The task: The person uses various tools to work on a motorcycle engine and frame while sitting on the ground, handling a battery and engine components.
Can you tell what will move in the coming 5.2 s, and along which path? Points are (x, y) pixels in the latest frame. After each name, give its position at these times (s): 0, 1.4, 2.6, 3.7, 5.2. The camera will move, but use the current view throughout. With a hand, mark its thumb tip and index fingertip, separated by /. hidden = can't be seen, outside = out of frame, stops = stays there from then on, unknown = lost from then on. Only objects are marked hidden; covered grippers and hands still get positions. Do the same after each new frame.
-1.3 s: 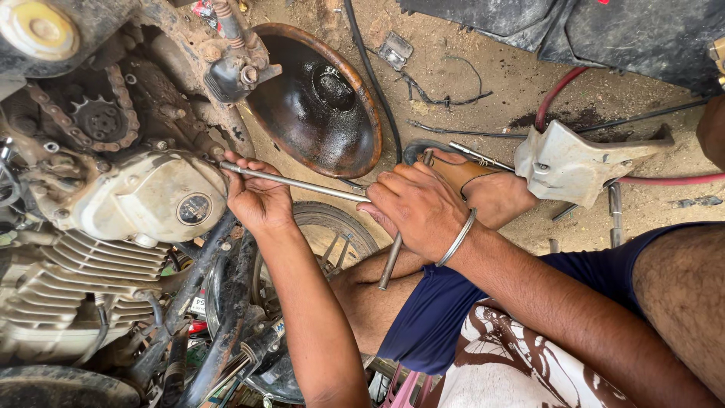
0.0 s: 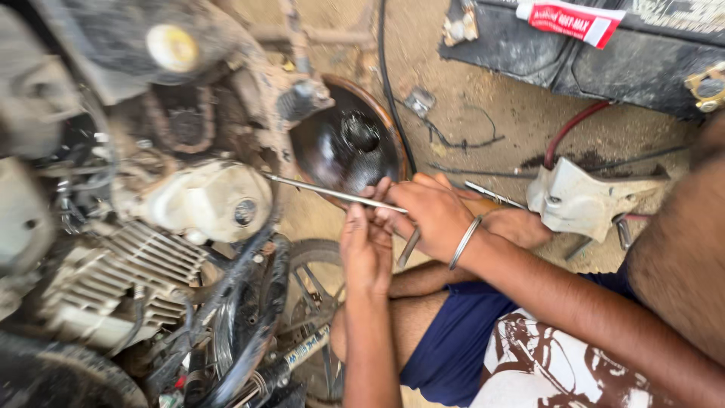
T-handle socket wrench: (351, 198) (329, 146) (294, 162) (300, 167) (293, 109)
left hand: (354, 205)/(370, 189) (324, 120)/(348, 118) (288, 163)/(318, 161) (295, 145)/(321, 142) (269, 92)/(284, 99)
right hand: (386, 215)/(391, 206) (358, 206)/(372, 203) (346, 197)/(363, 199) (320, 215)/(336, 218) (361, 146)/(375, 163)

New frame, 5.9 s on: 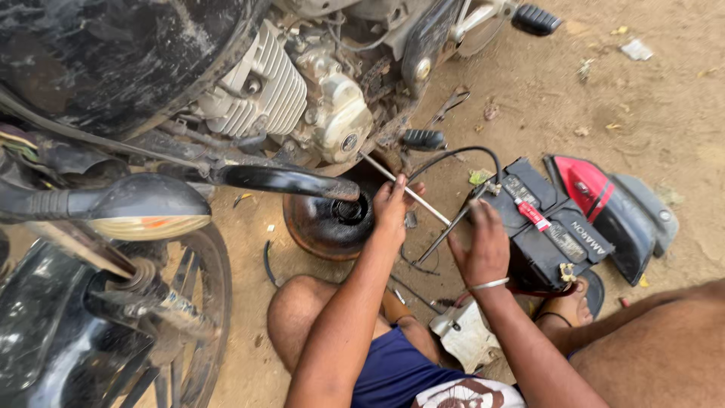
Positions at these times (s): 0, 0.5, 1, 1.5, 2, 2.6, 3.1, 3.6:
T-handle socket wrench: (417, 198) (410, 194) (411, 195) (404, 189) (408, 209) (228, 205) (200, 197) (197, 211)
left hand: (402, 176)/(406, 179) (416, 192)/(421, 195) (414, 191)/(420, 194) (413, 189)/(414, 192) (429, 221)/(432, 224) (302, 209)/(326, 194) (295, 179)/(299, 219) (293, 172)/(310, 187)
right hand: (456, 230)/(476, 209) (457, 220)/(455, 226) (443, 236)/(454, 205) (436, 198)/(442, 218) (441, 263)/(444, 238) (382, 133)/(381, 124) (343, 119)/(344, 113) (351, 111)/(355, 108)

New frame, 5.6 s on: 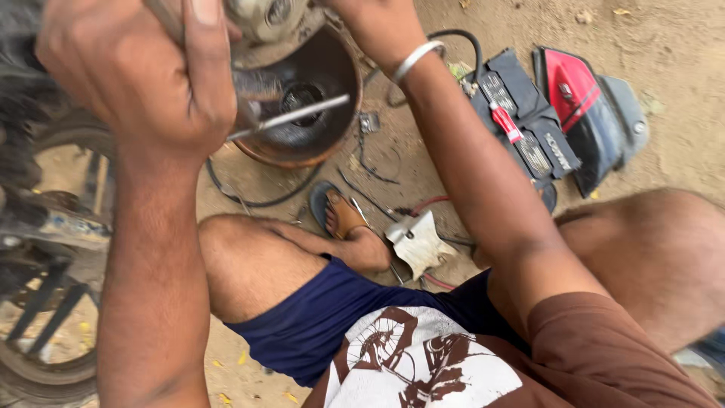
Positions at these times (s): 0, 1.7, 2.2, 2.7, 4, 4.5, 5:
T-handle socket wrench: (210, 85) (441, 221) stops
silver sprocket cover: (417, 244) (474, 199) (472, 194) (451, 161) (455, 66) outside outside
right hand: outside (503, 190)/(468, 159) (525, 191)/(460, 142) (445, 142)/(479, 84) (425, 48)/(494, 11) (386, 15)/outside (361, 0)/outside

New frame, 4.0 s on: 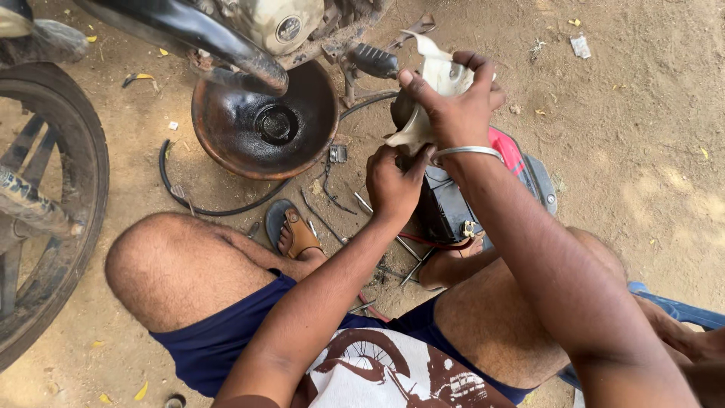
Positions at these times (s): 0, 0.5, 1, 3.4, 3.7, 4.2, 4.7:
T-handle socket wrench: (391, 232) (391, 232) (391, 232) (417, 220) (417, 212) (546, 64) outside
silver sprocket cover: (431, 96) outside outside hidden hidden outside outside
left hand: (432, 151)/(411, 153) (318, 62)/(283, 80) (288, 23)/(258, 23) (301, 76)/(322, 36) (305, 64)/(323, 28) (324, 39)/(335, 10) (338, 32)/outside
right hand: (407, 79)/(463, 58) (376, 49)/outside (355, 35)/outside (436, 242)/(440, 235) (429, 235)/(433, 232) (518, 158)/(513, 118) (515, 97)/(514, 48)

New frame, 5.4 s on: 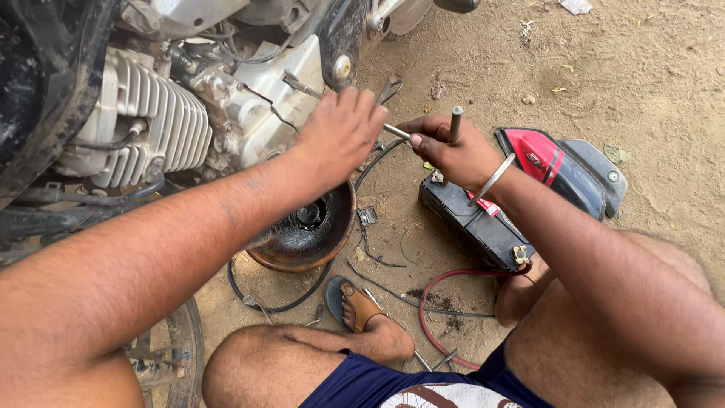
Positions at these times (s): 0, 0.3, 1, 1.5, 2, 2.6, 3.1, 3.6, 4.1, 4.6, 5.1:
T-handle socket wrench: (385, 126) (372, 127) (379, 113) (379, 113) (404, 137) (390, 137) (392, 138) (388, 140) (387, 147) (385, 147) (384, 154)
silver sprocket cover: (283, 82) (283, 82) (296, 77) (298, 73) (294, 75) (305, 76) (308, 81) (303, 86) (298, 91) (294, 93) (292, 83)
left hand: (352, 142)/(364, 111) (371, 148)/(378, 130) (288, 114)/(247, 50) (269, 99)/(257, 37) (268, 103)/(253, 46) (283, 100)/(258, 73) (281, 95)/(265, 78) unknown
right hand: (411, 144)/(400, 134) (409, 157)/(399, 135) (436, 149)/(410, 116) (435, 155)/(409, 120) (440, 163)/(431, 146) (425, 160)/(416, 145) (428, 165)/(417, 144) (426, 159)/(435, 160) (423, 171)/(433, 165) (432, 134)/(425, 170) (425, 146)/(410, 185)

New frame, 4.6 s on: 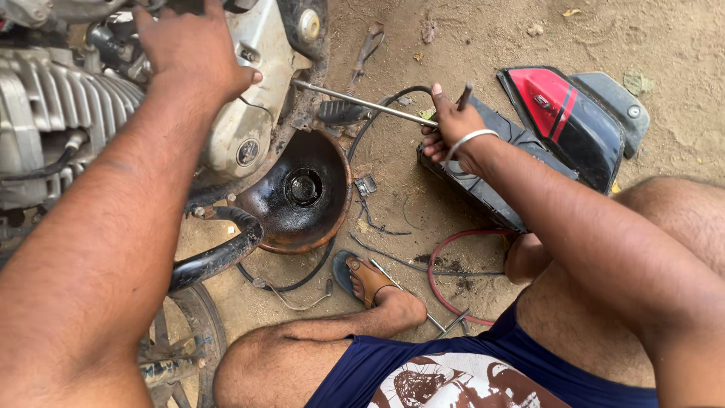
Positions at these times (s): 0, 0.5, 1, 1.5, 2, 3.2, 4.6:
T-handle socket wrench: (379, 108) (379, 116) (374, 109) (366, 103) (362, 97) (372, 113) (401, 95)
right hand: (434, 86)/(428, 131) (426, 103)/(412, 149) (438, 122)/(430, 126) (421, 164)/(453, 112) (443, 135)/(447, 126) (418, 134)/(414, 134) (423, 119)/(419, 111)

